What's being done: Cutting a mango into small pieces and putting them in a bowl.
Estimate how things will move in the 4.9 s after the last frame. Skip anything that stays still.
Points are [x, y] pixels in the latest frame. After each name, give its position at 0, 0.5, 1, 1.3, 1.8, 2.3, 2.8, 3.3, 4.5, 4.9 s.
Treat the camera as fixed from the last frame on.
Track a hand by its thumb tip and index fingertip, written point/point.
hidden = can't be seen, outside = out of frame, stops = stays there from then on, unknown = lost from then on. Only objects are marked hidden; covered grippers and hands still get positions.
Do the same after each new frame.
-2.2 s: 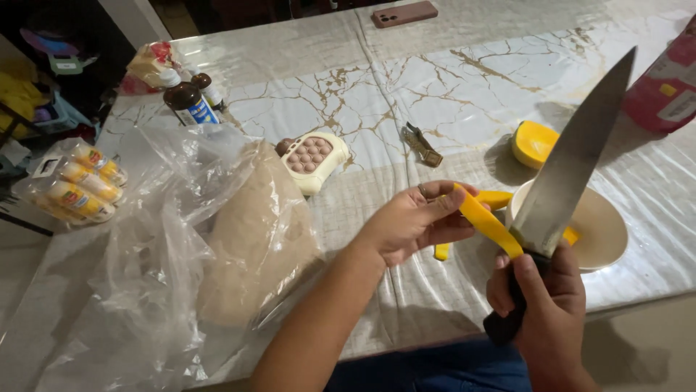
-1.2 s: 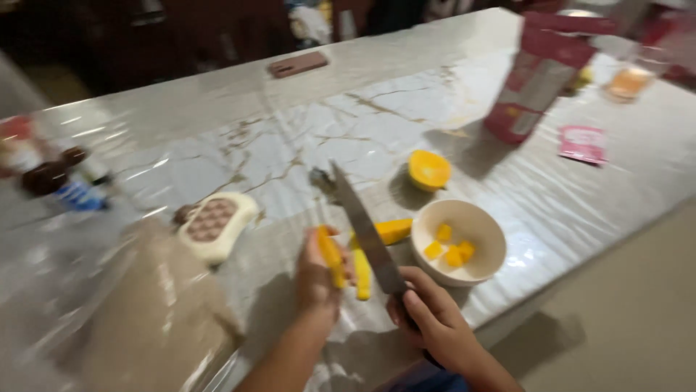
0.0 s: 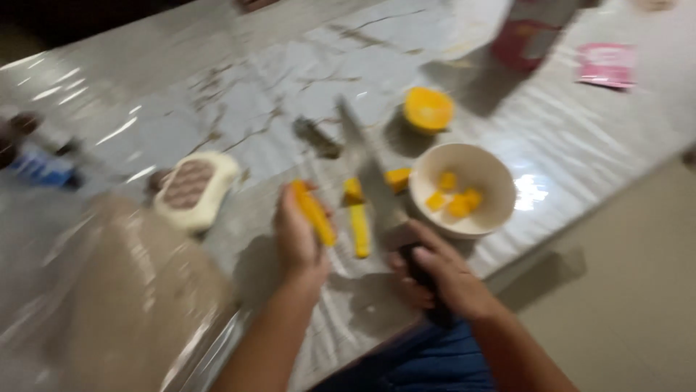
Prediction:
large kitchen knife with black handle: [386, 212] [317, 293] [303, 310] [300, 314] [303, 304] [303, 304] [301, 302] [431, 175] [489, 168] [441, 180]
long thin mango slice: [313, 213] [311, 219] [298, 229] [299, 228] [298, 229] [298, 229] [299, 229] [343, 261] [403, 203] [380, 214]
left hand: [281, 188]/[309, 190] [270, 184]/[307, 188] [260, 188]/[305, 191] [265, 188]/[308, 191] [262, 188]/[306, 192] [260, 189]/[301, 191] [263, 190]/[303, 194] [350, 204]/[385, 196] [371, 213]/[398, 194] [371, 201]/[375, 197]
right hand: [415, 255]/[395, 229] [386, 319]/[352, 284] [376, 330]/[343, 297] [375, 334]/[341, 301] [374, 327]/[340, 295] [376, 328]/[341, 296] [371, 325]/[339, 293] [400, 248]/[403, 196] [433, 222]/[456, 177] [405, 241]/[414, 195]

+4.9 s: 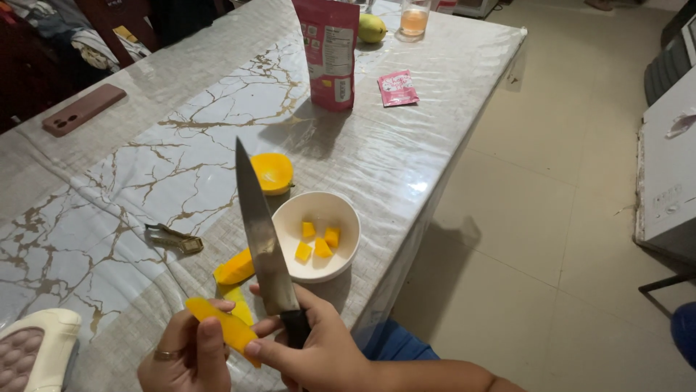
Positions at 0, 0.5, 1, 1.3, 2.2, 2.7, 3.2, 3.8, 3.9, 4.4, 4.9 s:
large kitchen knife with black handle: [272, 267] [255, 275] [251, 281] [238, 336] outside outside [182, 389] outside outside outside outside
long thin mango slice: [226, 329] [217, 331] [192, 325] [200, 328] [192, 332] [201, 330] [205, 327] [211, 320] [201, 326] [183, 344] [180, 343]
left hand: [213, 318]/[222, 307] [173, 319]/[216, 304] [162, 315]/[199, 313] [169, 315]/[203, 310] [167, 315]/[195, 312] [177, 313]/[205, 310] [184, 312]/[209, 313] [179, 312]/[214, 303] [165, 315]/[201, 304] [150, 327]/[196, 322] [142, 328]/[189, 325]
right hand: [252, 350]/[257, 289] [236, 354]/[233, 302] [246, 345]/[242, 303] [258, 374]/[234, 329] outside/[222, 382] outside/[230, 382] outside/[232, 372] outside/[254, 388] outside/[254, 388] outside outside/[242, 388]

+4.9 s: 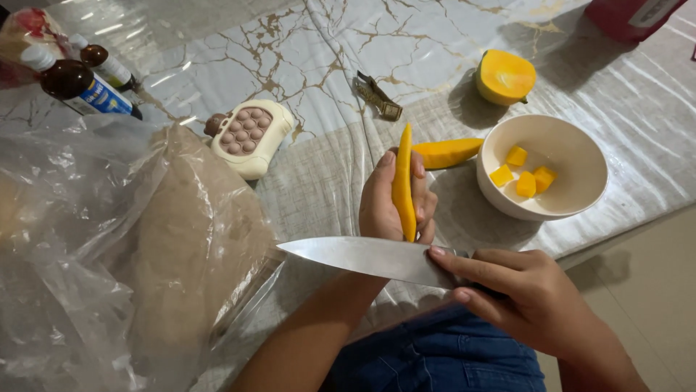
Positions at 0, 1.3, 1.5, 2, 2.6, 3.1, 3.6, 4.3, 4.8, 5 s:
large kitchen knife with black handle: [389, 261] [386, 255] [389, 254] [387, 251] [377, 251] [386, 245] [387, 256] [397, 283] [401, 292] [402, 289]
long thin mango slice: [403, 183] [404, 183] [405, 182] [399, 181] [389, 180] [414, 182] [402, 187] [386, 213] [389, 218] [390, 218]
left hand: [383, 151]/[417, 173] [384, 153]/[416, 177] [384, 154]/[414, 178] [387, 156]/[409, 177] [390, 163]/[398, 177] [397, 147]/[437, 129] [382, 141]/[397, 133] [360, 141]/[373, 175] [366, 142]/[380, 176] [371, 142]/[383, 176]
right hand: [459, 292]/[437, 254] [452, 289]/[432, 250] [454, 287]/[435, 248] [451, 285]/[434, 246] [442, 285]/[423, 248] [446, 281]/[429, 243] [447, 284]/[427, 248] [457, 305]/[438, 268] [464, 310]/[443, 271] [464, 311]/[443, 273]

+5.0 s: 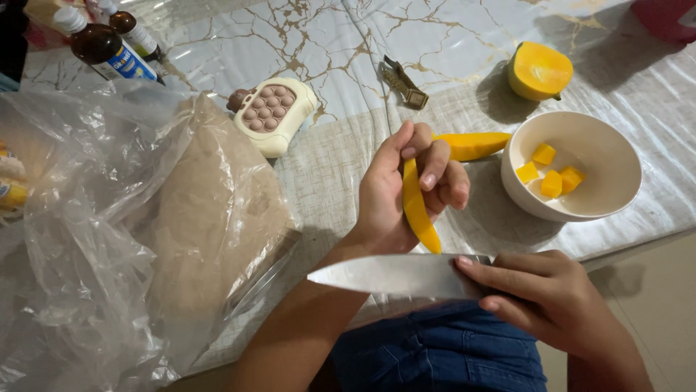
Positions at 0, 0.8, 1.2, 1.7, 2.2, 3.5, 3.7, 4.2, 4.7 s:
large kitchen knife with black handle: [419, 277] [407, 259] [429, 265] [410, 267] [417, 267] [424, 266] [427, 275] [442, 295] [435, 303]
long thin mango slice: [414, 203] [404, 194] [412, 202] [414, 206] [418, 209] [425, 212] [437, 221] [456, 243] [457, 252]
left hand: [402, 121]/[411, 158] [387, 119]/[399, 154] [398, 123]/[405, 156] [399, 127]/[405, 162] [408, 129]/[415, 163] [419, 129]/[425, 166] [428, 136]/[435, 173] [436, 155]/[444, 197] [449, 168]/[447, 208]
right hand: [482, 304]/[463, 264] [466, 285]/[448, 249] [476, 288]/[462, 252] [471, 287]/[456, 250] [477, 288]/[459, 251] [486, 291]/[469, 252] [493, 300]/[476, 259] [506, 319]/[487, 276] [499, 325]/[481, 286]

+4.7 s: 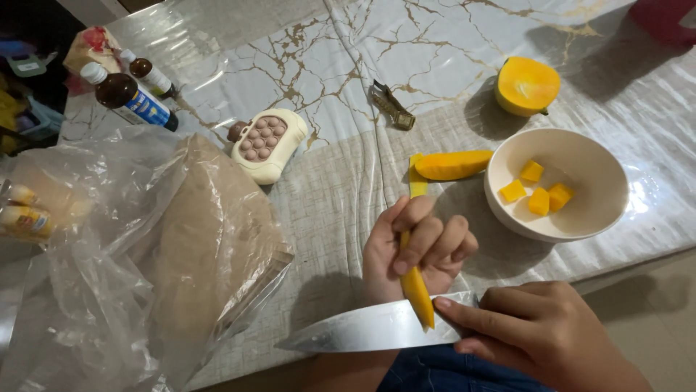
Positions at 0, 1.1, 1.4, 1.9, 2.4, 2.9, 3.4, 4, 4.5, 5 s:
large kitchen knife with black handle: [400, 326] [399, 327] [404, 324] [410, 327] [442, 274] [420, 278] [411, 285] [412, 269] [401, 274] [388, 281]
long thin mango slice: [412, 278] [410, 282] [408, 286] [415, 282] [426, 254] [423, 249] [424, 253] [412, 239] [399, 242] [393, 251]
left hand: [405, 197]/[402, 235] [399, 205]/[399, 240] [398, 207]/[398, 241] [394, 207]/[401, 239] [386, 203]/[407, 223] [399, 206]/[406, 219] [409, 183]/[424, 213] [390, 172]/[407, 200] [380, 174]/[399, 203] [373, 180]/[390, 212]
right hand: [463, 349]/[442, 309] [456, 350]/[440, 308] [463, 349]/[447, 308] [479, 351]/[466, 307] [503, 301]/[483, 286] [481, 307]/[466, 279] [472, 319]/[466, 283] [467, 303]/[457, 262] [460, 307]/[450, 263] [447, 311]/[435, 269]

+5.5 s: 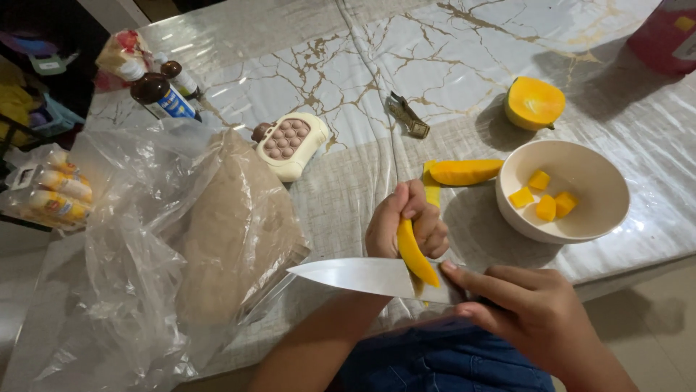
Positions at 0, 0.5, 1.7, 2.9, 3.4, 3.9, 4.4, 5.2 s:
large kitchen knife with black handle: [402, 280] [416, 279] [426, 269] [426, 284] [423, 291] [427, 288] [424, 295] [418, 292]
long thin mango slice: [411, 250] [409, 252] [419, 246] [432, 270] [443, 281] stops
left hand: [395, 183]/[407, 216] [397, 186]/[407, 217] [408, 175]/[423, 207] [419, 191]/[430, 227] [433, 197]/[441, 235] [434, 198]/[440, 238] [441, 205]/[456, 240] [444, 198]/[447, 244]
right hand: [460, 308]/[449, 267] [469, 310]/[458, 271] [477, 303]/[470, 261] [479, 317]/[470, 272] [485, 323]/[477, 277] [481, 322]/[475, 274] [478, 328]/[472, 283] [469, 317]/[461, 273]

